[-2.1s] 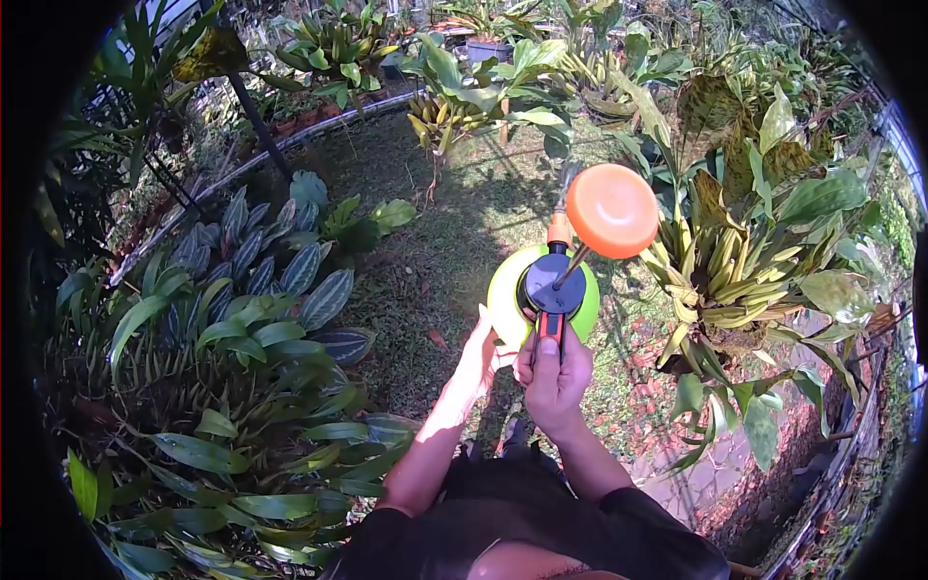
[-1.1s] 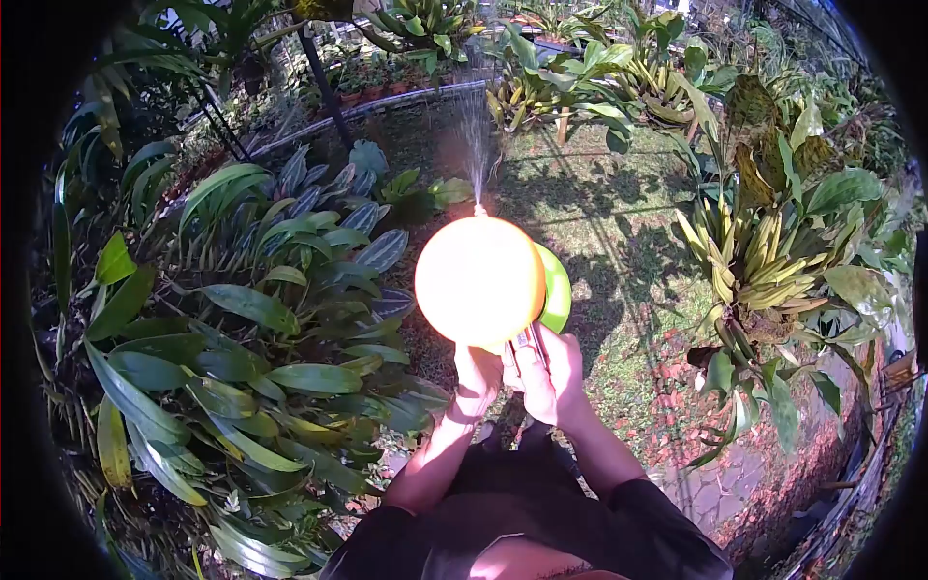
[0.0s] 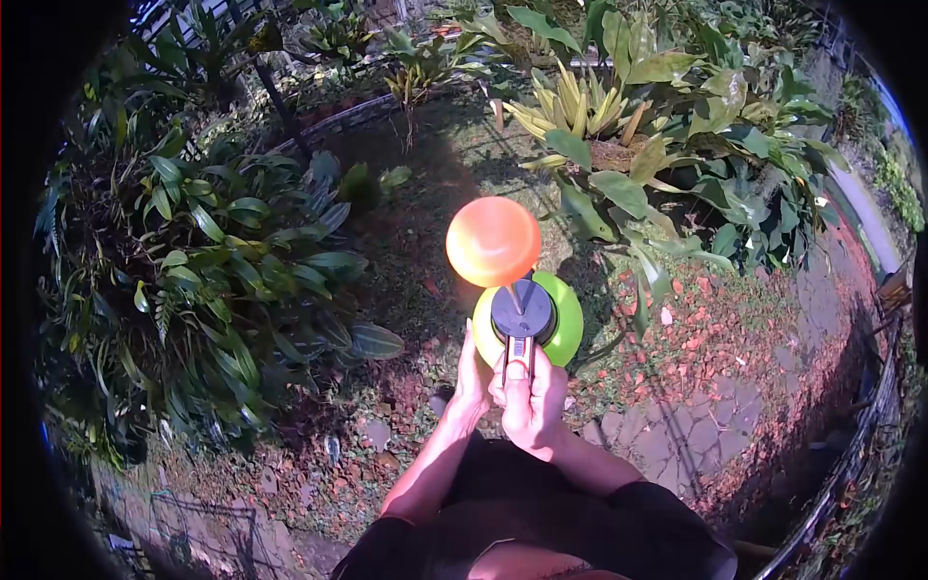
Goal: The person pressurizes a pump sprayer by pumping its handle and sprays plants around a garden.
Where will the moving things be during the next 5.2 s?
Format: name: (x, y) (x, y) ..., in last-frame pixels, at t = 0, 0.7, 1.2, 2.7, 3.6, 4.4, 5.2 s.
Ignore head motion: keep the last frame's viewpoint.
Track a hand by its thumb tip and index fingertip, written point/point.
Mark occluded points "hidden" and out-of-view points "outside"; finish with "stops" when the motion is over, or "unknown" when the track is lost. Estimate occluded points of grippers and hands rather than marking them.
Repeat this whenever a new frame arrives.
green pump sprayer with orange handle: (525, 315) (490, 437) (454, 579) (196, 530) (146, 447) (109, 398) (108, 358)
left hand: (468, 326)/(503, 316) (433, 437)/(469, 430) (413, 529)/(454, 527) (201, 520)/(215, 527) (161, 440)/(167, 442) (127, 390)/(131, 392) (121, 361)/(123, 357)
right hand: (512, 363)/(498, 364) (475, 488)/(464, 487) outside (184, 563)/(187, 561) (121, 474)/(126, 475) (93, 413)/(97, 417) (98, 369)/(103, 376)

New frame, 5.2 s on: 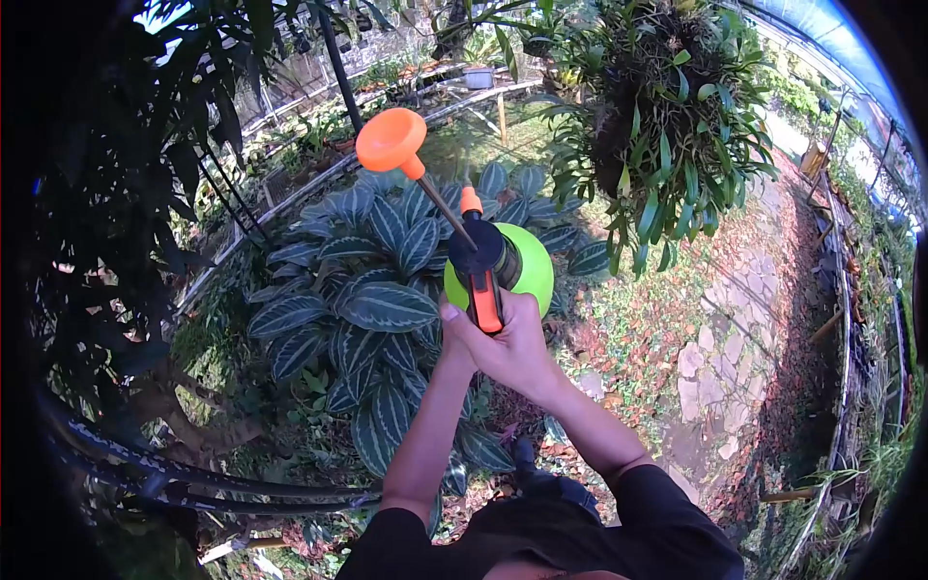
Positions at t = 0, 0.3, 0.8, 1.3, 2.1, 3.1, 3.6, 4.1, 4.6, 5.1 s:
green pump sprayer with orange handle: (492, 262) (458, 176) (462, 177) (430, 176) (483, 137) (485, 156) (523, 172) (496, 151) (497, 259) (498, 291)
left hand: (481, 290)/(487, 277) (429, 202)/(446, 192) (436, 210)/(451, 201) (409, 206)/(424, 197) (455, 161)/(472, 154) (448, 176)/(475, 174) (495, 178)/(518, 175) (466, 162)/(492, 156) (459, 275)/(491, 300) (463, 311)/(488, 335)
right hand: (447, 312)/(474, 325) (435, 212)/(453, 221) (439, 201)/(456, 208) (407, 204)/(419, 208) (459, 152)/(461, 154) (465, 170)/(469, 175) (472, 176)/(483, 187) (442, 158)/(455, 175) (460, 239)/(463, 255) (467, 268)/(469, 283)

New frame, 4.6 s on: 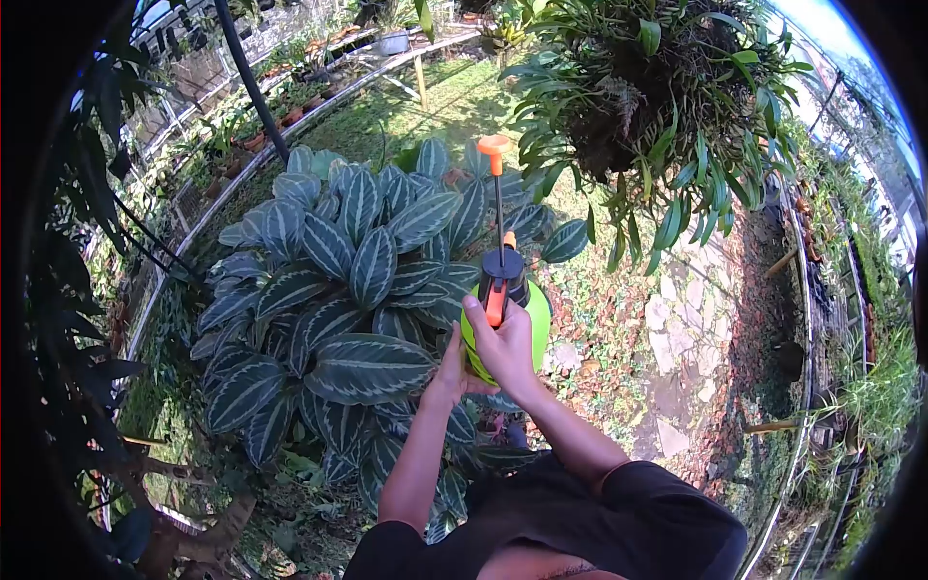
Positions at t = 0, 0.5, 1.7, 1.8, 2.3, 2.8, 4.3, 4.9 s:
green pump sprayer with orange handle: (508, 302) (510, 336) (552, 324) (526, 284) (484, 235) (488, 132) (511, 283) (669, 402)
left hand: (454, 321)/(492, 338) (463, 359)/(492, 373) (495, 352)/(527, 344) (477, 333)/(501, 316) (445, 282)/(470, 273) (444, 169)/(473, 159) (457, 301)/(491, 293) (602, 400)/(625, 405)
right hand: (470, 300)/(477, 321) (483, 333)/(487, 349) (520, 350)/(525, 357) (495, 313)/(507, 327) (440, 247)/(449, 257) (415, 124)/(425, 136) (491, 318)/(497, 326) (682, 439)/(691, 450)

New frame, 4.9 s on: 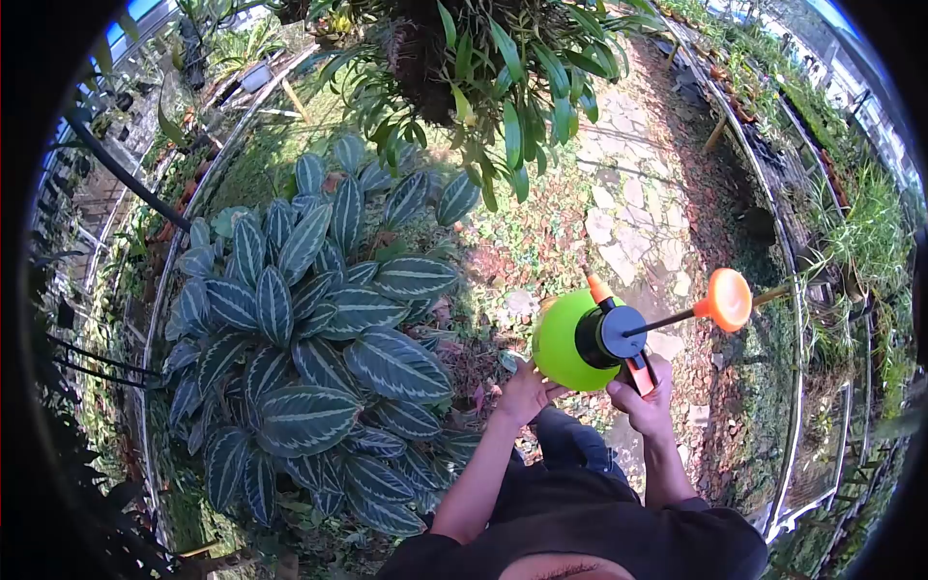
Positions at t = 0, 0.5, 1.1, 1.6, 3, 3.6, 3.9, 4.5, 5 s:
green pump sprayer with orange handle: (590, 338) (682, 318) (706, 233) (679, 132) (578, 38) (556, 20) (555, 12) outside (542, 2)
left hand: (517, 357)/(554, 350) (626, 321)/(646, 317) (656, 244)/(666, 240) (641, 146)/(646, 149) (595, 61)/(581, 69) (568, 40)/(554, 48) (568, 34)/(553, 43) outside (553, 29)/(539, 41)
right hand: (607, 386)/(624, 396) (714, 345)/(713, 331) (747, 246)/(743, 239) (710, 135)/(707, 126) (589, 20)/(580, 19) (560, 0)/(560, 3) outside outside outside

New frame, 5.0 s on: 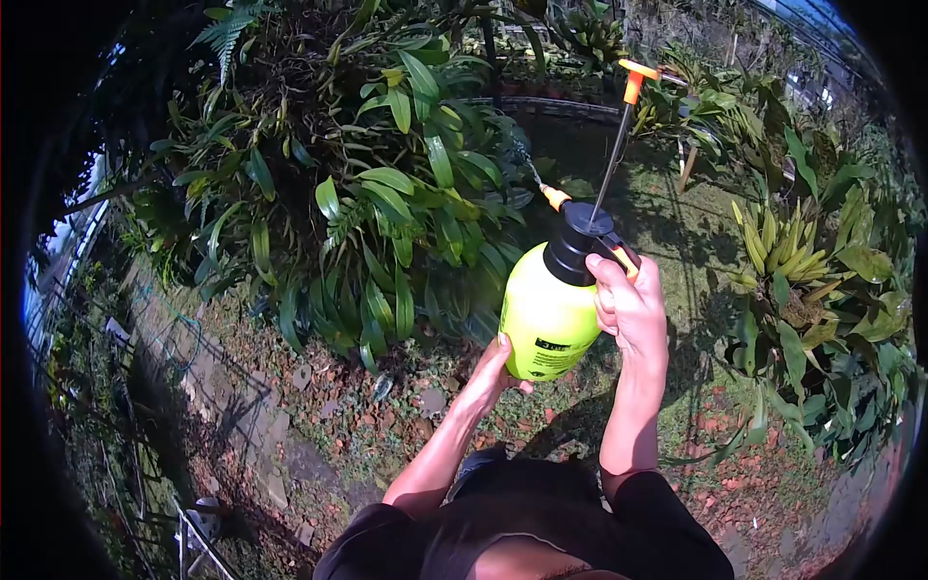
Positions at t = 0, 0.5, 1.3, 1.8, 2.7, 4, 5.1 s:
green pump sprayer with orange handle: (557, 294) (645, 217) (653, 217) (666, 205) (659, 220) (648, 256) (634, 246)
left hand: (502, 333)/(529, 331) (565, 233)/(585, 234) (601, 238)/(614, 245) (626, 206)/(644, 220) (625, 229)/(620, 244) (652, 259)/(647, 269) (628, 240)/(615, 257)
right hand: (594, 257)/(597, 270) (672, 228)/(673, 252) (667, 207)/(670, 219) (654, 186)/(652, 200) (660, 204)/(655, 215) (637, 271)/(642, 278) (655, 248)/(645, 256)

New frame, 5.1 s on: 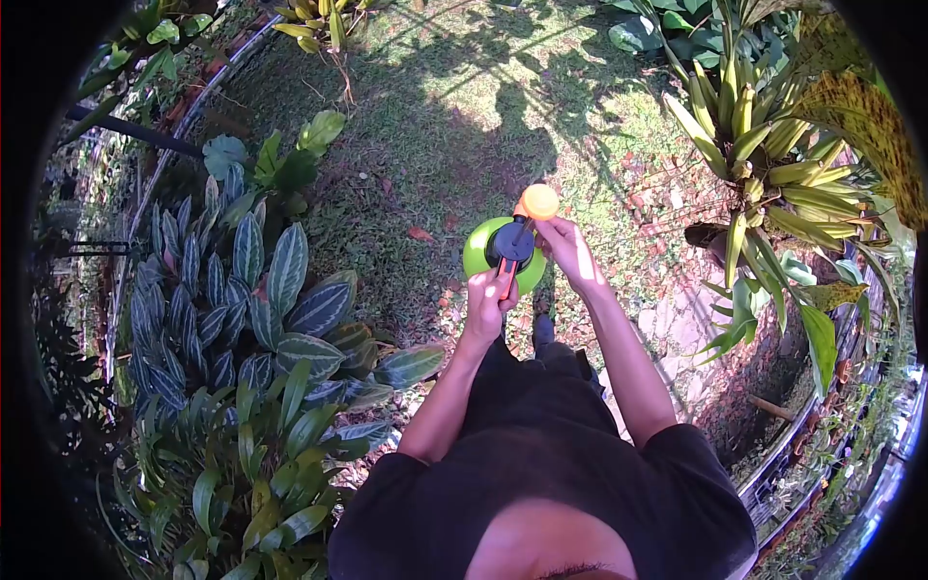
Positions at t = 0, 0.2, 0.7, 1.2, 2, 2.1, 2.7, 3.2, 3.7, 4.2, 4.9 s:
green pump sprayer with orange handle: (508, 251) (513, 249) (524, 254) (521, 255) (569, 298) (568, 304) (684, 399) (693, 416) (659, 425) (680, 439) (760, 451)
left hand: (502, 270)/(503, 304) (510, 252)/(515, 292) (523, 259)/(523, 301) (528, 269)/(517, 299) (576, 314)/(554, 319) (585, 329)/(562, 330) (658, 395)/(651, 386) (698, 425)/(686, 418) (664, 426)/(647, 425) (680, 436)/(661, 437) (760, 435)/(749, 433)
right hand: (536, 217)/(524, 232) (538, 221)/(530, 227) (547, 217)/(537, 230) (581, 192)/(568, 196) (650, 247)/(642, 283) (610, 283)/(615, 305) (756, 391)/(742, 405) (741, 397)/(730, 412) (732, 402)/(718, 414) (744, 412)/(733, 415) (806, 413)/(795, 418)

